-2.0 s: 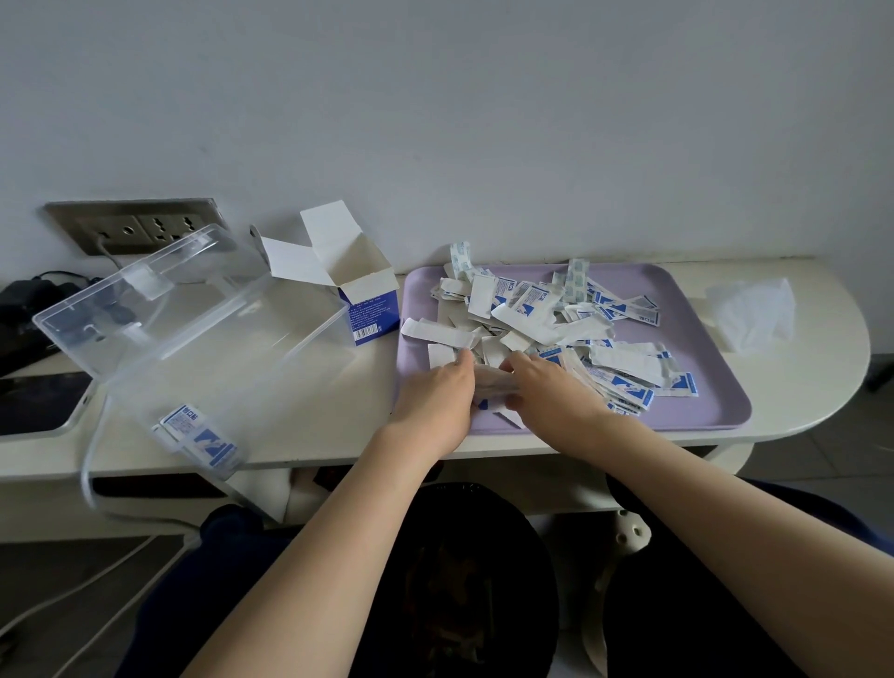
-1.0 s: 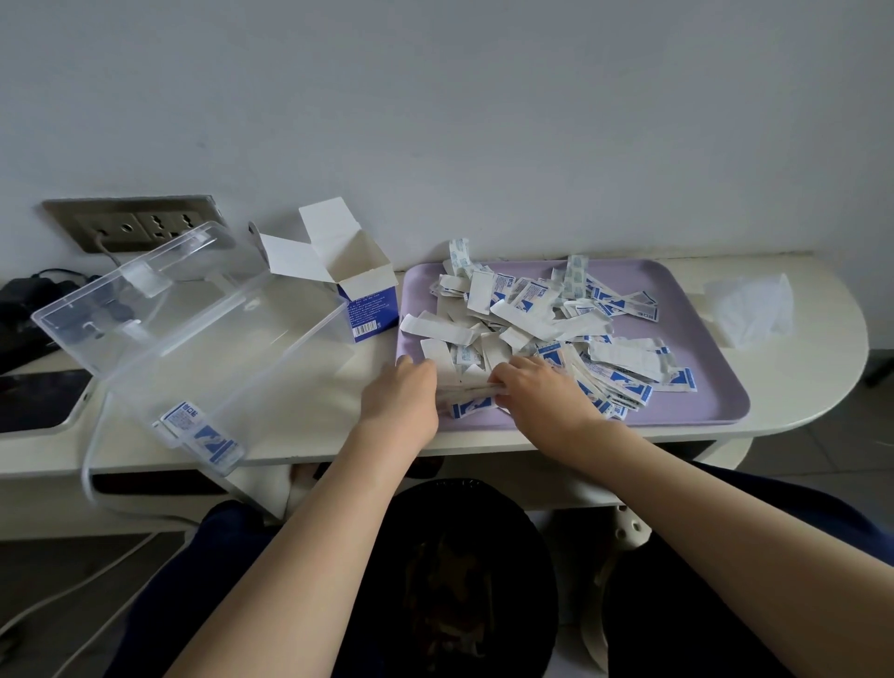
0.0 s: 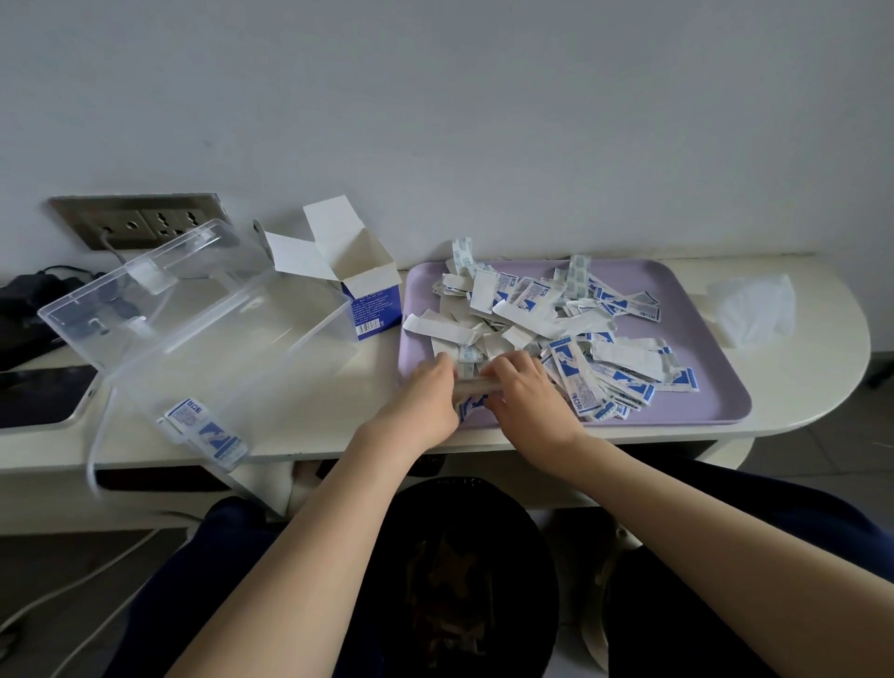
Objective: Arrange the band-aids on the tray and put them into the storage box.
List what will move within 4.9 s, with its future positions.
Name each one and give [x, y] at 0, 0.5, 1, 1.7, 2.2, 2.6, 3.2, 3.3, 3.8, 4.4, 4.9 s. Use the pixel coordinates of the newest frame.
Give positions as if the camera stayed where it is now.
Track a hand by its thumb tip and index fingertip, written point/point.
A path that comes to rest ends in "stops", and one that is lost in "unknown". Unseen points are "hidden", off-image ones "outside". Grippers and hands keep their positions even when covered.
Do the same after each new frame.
stack of blue-and-white band-aids: [474, 387] [478, 390] [470, 401] [465, 399] [464, 389] [440, 382] [357, 420] [339, 421] [222, 346] [193, 395] [199, 412]
left hand: [452, 402]/[452, 381] [463, 400]/[457, 382] [440, 405]/[440, 394] [429, 399]/[444, 396] [446, 393]/[443, 387] [413, 399]/[416, 401] [304, 429]/[350, 420] [296, 421]/[335, 417] [168, 375]/[147, 351] [184, 420]/[135, 385] [185, 419]/[140, 377]
right hand: [484, 394]/[482, 368] [480, 395]/[475, 370] [484, 407]/[469, 386] [485, 398]/[470, 390] [476, 385]/[463, 382] [453, 372]/[459, 381] [368, 416]/[358, 398] [346, 424]/[345, 409] [241, 344]/[278, 359] [197, 395]/[226, 400] [201, 406]/[217, 405]

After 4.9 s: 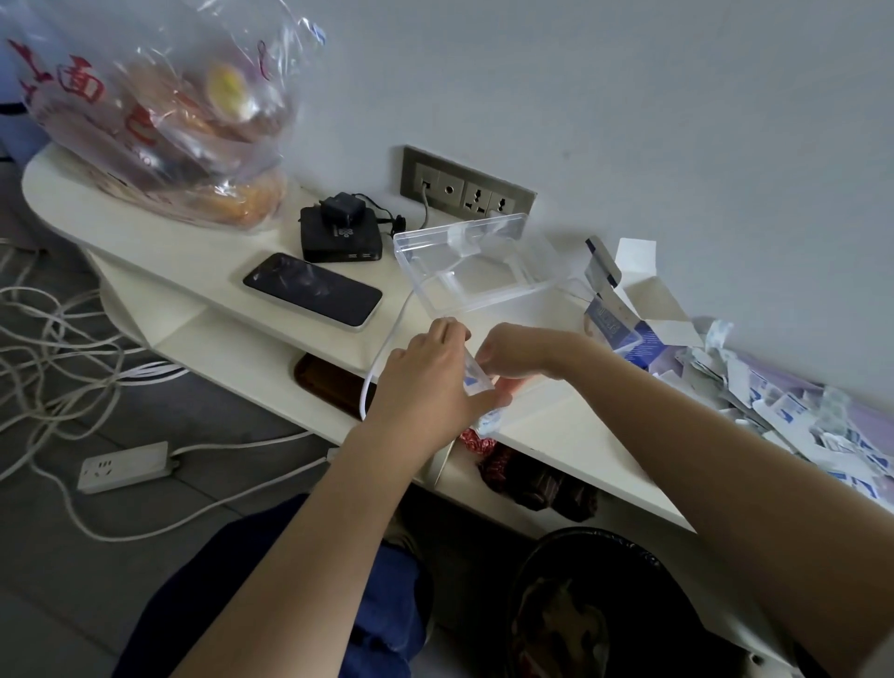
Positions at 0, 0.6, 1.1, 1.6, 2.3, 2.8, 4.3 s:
stack of blue-and-white band-aids: hidden hidden hidden hidden [835, 486] [768, 465] [724, 474]
left hand: [520, 386]/[474, 329] [512, 385]/[472, 326] [521, 382]/[531, 368] [695, 467]/[691, 452] [794, 503]/[775, 485] [756, 453]/[749, 431] [724, 483]/[692, 451]
right hand: [482, 371]/[481, 373] [489, 352]/[496, 373] [622, 412]/[609, 385] [791, 485]/[837, 445] [835, 496]/[851, 504] [762, 465]/[755, 448] [741, 497]/[716, 456]

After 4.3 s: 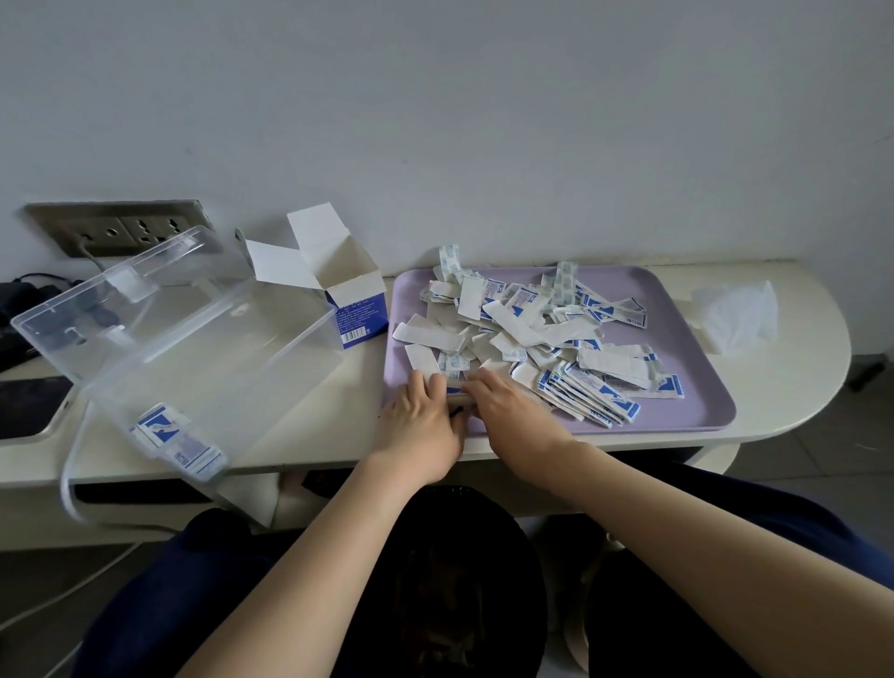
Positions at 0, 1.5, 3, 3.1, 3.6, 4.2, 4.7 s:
stack of blue-and-white band-aids: [458, 397] [447, 405] [213, 393] [175, 396] [201, 359] [209, 407] [216, 424]
left hand: [463, 404]/[437, 386] [421, 408]/[423, 390] [179, 392]/[196, 390] [148, 390]/[149, 388] [141, 419]/[125, 393] [148, 422]/[126, 392] [133, 433]/[123, 392]
right hand: [483, 408]/[458, 381] [467, 398]/[456, 391] [221, 396]/[234, 382] [185, 395]/[215, 388] [217, 353]/[228, 364] [226, 409]/[229, 397] [213, 395]/[224, 407]

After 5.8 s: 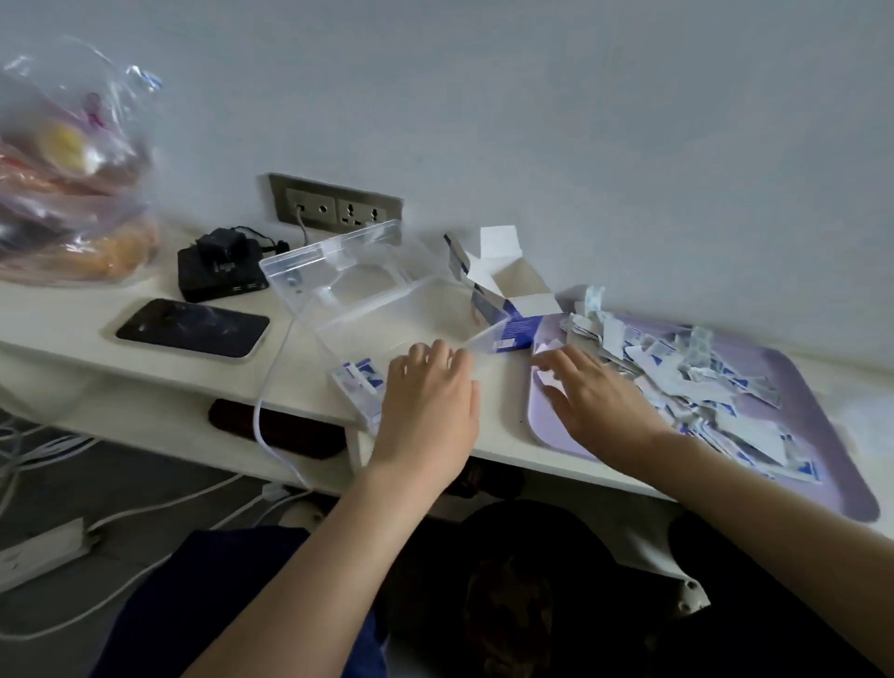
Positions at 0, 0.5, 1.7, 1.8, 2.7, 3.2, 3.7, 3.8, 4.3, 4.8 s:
stack of pale patterned band-aids: hidden [737, 443] [713, 403] [706, 400] [645, 430] [643, 418] [651, 417] [646, 417] [630, 432] [633, 416]
left hand: [468, 375]/[463, 368] [618, 442]/[609, 422] [653, 373]/[660, 417] [640, 371]/[652, 404] [575, 426]/[579, 413] [571, 413]/[577, 405] [574, 417]/[577, 419] [568, 411]/[571, 416] [568, 425]/[571, 425] [563, 411]/[576, 402]
right hand: [545, 382]/[530, 356] [689, 461]/[717, 432] [656, 429]/[653, 419] [649, 421]/[643, 406] [627, 453]/[608, 413] [625, 420]/[613, 419] [645, 428]/[608, 387] [641, 423]/[606, 397] [629, 441]/[594, 414] [626, 420]/[603, 406]

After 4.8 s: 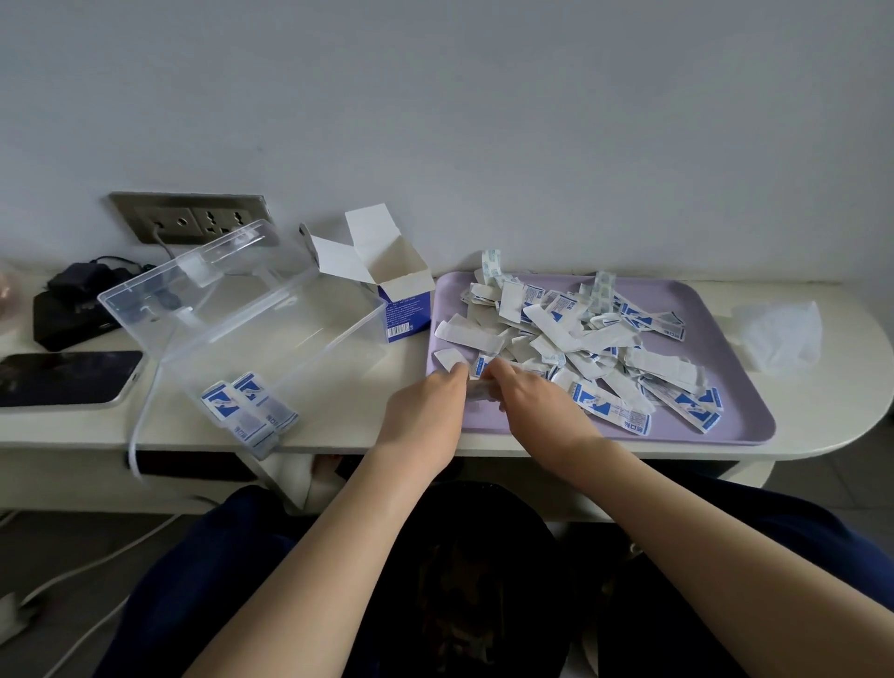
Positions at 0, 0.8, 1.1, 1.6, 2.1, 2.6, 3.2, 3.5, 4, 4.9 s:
stack of pale patterned band-aids: [481, 390] [375, 396] [340, 373] [244, 318] [256, 371] [263, 392] stops
left hand: [444, 392]/[459, 379] [362, 373]/[349, 391] [324, 346]/[329, 356] [196, 352]/[190, 334] [205, 386]/[180, 354] [215, 389]/[193, 364] [212, 390]/[193, 363] [205, 384]/[187, 368] [320, 371]/[323, 352] [474, 402]/[474, 374]
right hand: [515, 386]/[492, 376] [393, 394]/[398, 392] [349, 371]/[354, 368] [233, 306]/[309, 321] [268, 366]/[280, 367] [261, 383]/[278, 383] [245, 380]/[263, 362] [230, 336]/[240, 331] [407, 384]/[382, 379] [546, 334]/[549, 337]

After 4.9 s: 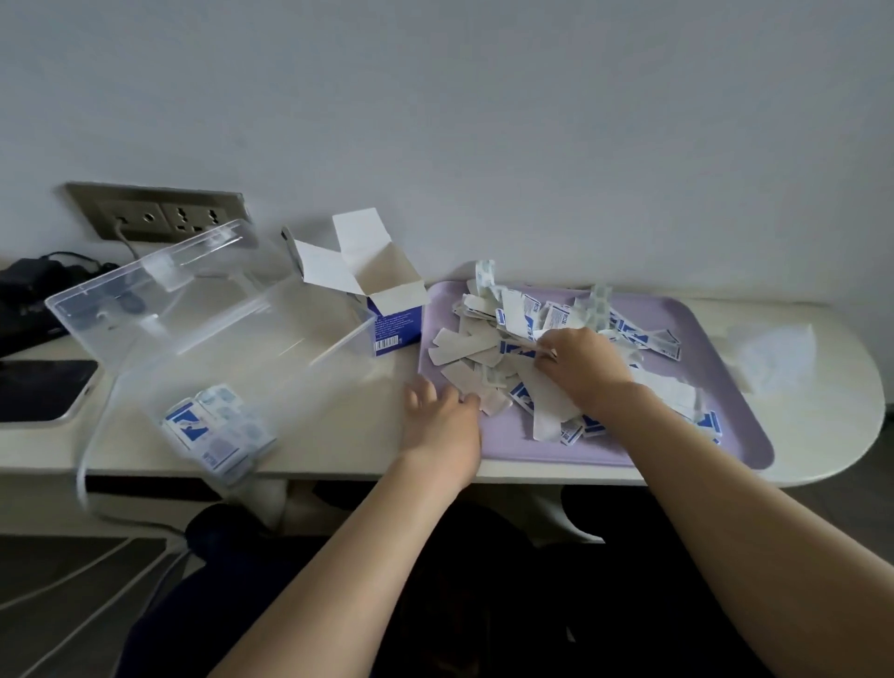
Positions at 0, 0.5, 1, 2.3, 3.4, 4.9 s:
bunch of white-backed band-aids: [528, 343] [514, 311] [491, 362] [476, 351] [472, 409] [466, 418]
left hand: [468, 424]/[468, 392] [495, 376]/[472, 349] [467, 349]/[467, 357] [439, 346]/[445, 335] [460, 404]/[462, 382] [434, 423]/[443, 413]
right hand: [544, 352]/[546, 354] [543, 311]/[535, 310] [501, 364]/[500, 362] [529, 328]/[528, 333] [477, 404]/[475, 390] [504, 439]/[471, 391]

